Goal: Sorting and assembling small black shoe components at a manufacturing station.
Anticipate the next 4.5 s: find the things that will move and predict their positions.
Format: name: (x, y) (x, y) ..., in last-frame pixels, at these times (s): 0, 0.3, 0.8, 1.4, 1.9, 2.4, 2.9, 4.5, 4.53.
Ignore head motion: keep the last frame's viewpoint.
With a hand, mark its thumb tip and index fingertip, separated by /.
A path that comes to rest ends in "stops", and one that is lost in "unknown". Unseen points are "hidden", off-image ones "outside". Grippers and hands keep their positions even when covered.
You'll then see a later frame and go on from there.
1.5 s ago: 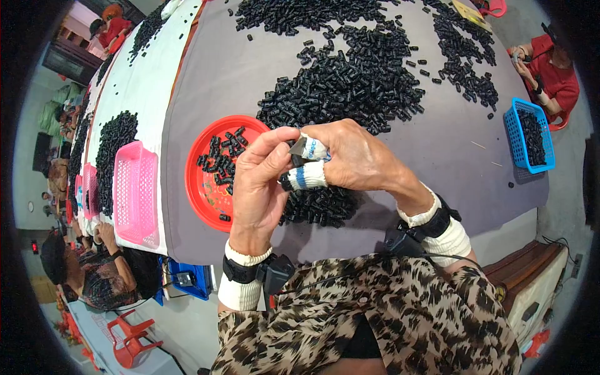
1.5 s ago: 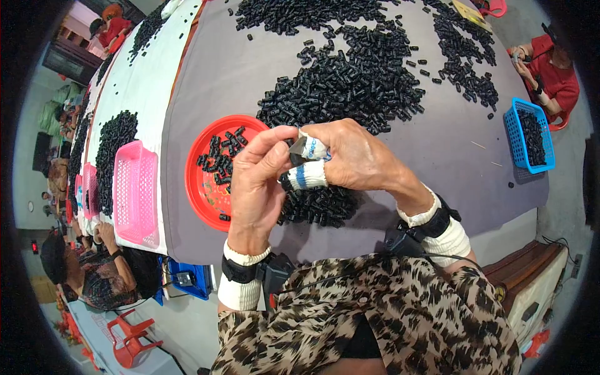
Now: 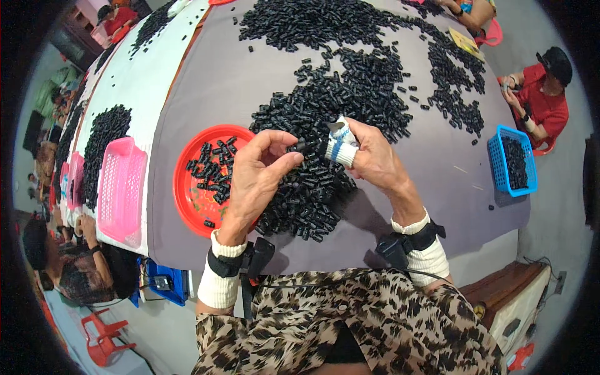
small trimming knife with cloth-wrapped handle: (341, 130) (307, 123) (282, 117) (285, 128) (284, 134) (287, 138) (290, 133) (287, 141) (287, 141)
small black cylindrical shoe component: (297, 148) (280, 150) (252, 138) (267, 140) (270, 145) (272, 149) (265, 145) (268, 151) (269, 151)
left hand: (298, 157)/(294, 145) (277, 156)/(277, 139) (237, 136)/(245, 111) (250, 139)/(258, 115) (253, 141)/(262, 118) (256, 142)/(266, 123) (248, 142)/(259, 121) (257, 152)/(262, 126) (257, 152)/(262, 126)
right hand: (326, 148)/(333, 147) (293, 145)/(299, 142) (257, 152)/(277, 133) (265, 164)/(283, 143) (267, 169)/(286, 149) (270, 172)/(289, 153) (266, 168)/(290, 151) (278, 166)/(290, 150) (279, 166)/(289, 150)

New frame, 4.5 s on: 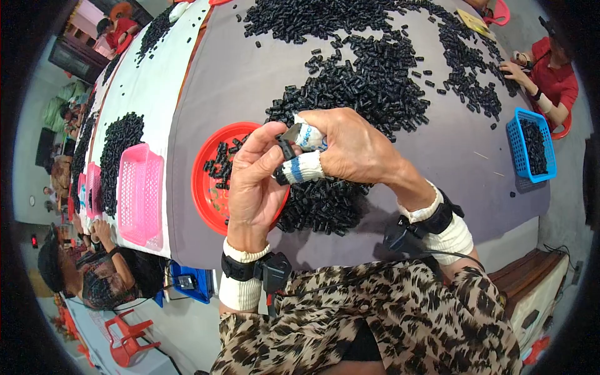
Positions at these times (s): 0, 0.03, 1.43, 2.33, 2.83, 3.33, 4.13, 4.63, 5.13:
small trimming knife with cloth-wrapped handle: (305, 136) (305, 136) (307, 138) (307, 142) (309, 136) (308, 137) (307, 139) (307, 141) (307, 148)
small black cylindrical shoe component: (286, 148) (286, 148) (290, 152) (293, 155) (292, 148) (290, 151) (293, 152) (293, 155) (293, 159)
right hand: (297, 162)/(308, 145) (297, 162)/(307, 145) (295, 171)/(306, 153) (304, 166)/(310, 154) (305, 162)/(308, 150) (311, 161)/(308, 147) (300, 166)/(307, 148) (301, 167)/(311, 150) (311, 166)/(308, 156)

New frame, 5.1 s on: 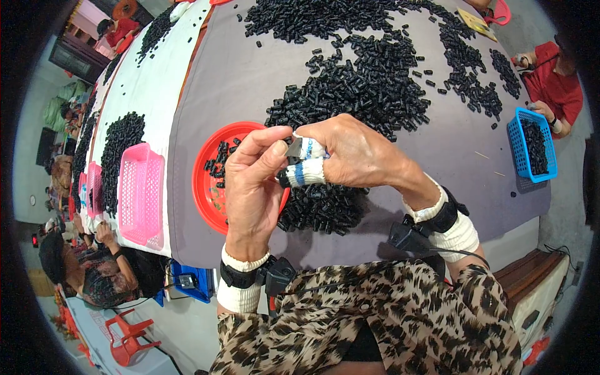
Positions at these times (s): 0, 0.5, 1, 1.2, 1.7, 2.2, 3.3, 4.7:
small trimming knife with cloth-wrapped handle: (307, 148) (309, 137) (316, 132) (317, 132) (307, 138) (307, 143) (336, 116) (304, 131)
small black cylindrical shoe component: (292, 159) (294, 149) (293, 144) (292, 145) (289, 151) (292, 154) hidden hidden
left hand: (278, 144)/(281, 128) (280, 146)/(284, 122) (285, 147)/(290, 122) (282, 143)/(290, 121) (271, 145)/(284, 125) (270, 147)/(282, 129) (222, 162)/(222, 153) (240, 142)/(251, 125)
right hand: (310, 166)/(308, 156) (292, 171)/(309, 150) (297, 161)/(313, 146) (297, 162)/(314, 146) (291, 170)/(310, 150) (296, 171)/(314, 153) (332, 134)/(341, 132) (284, 168)/(295, 147)

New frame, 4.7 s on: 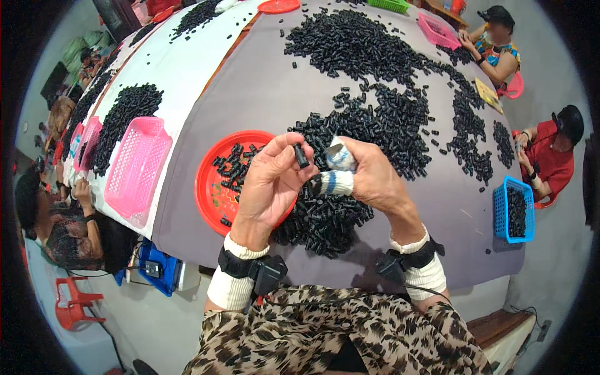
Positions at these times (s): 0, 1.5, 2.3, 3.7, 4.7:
small black cylindrical shoe component: (301, 156) (311, 156) (323, 153) (324, 167) (324, 164)
left hand: (284, 148)/(297, 137) (298, 147)/(307, 136) (311, 144)/(319, 132) (314, 148)/(325, 144) (315, 146)/(328, 142)
right hand: (315, 181)/(326, 167) (305, 178)/(322, 162) (325, 165)/(338, 157) (318, 186)/(332, 170) (318, 185)/(331, 171)

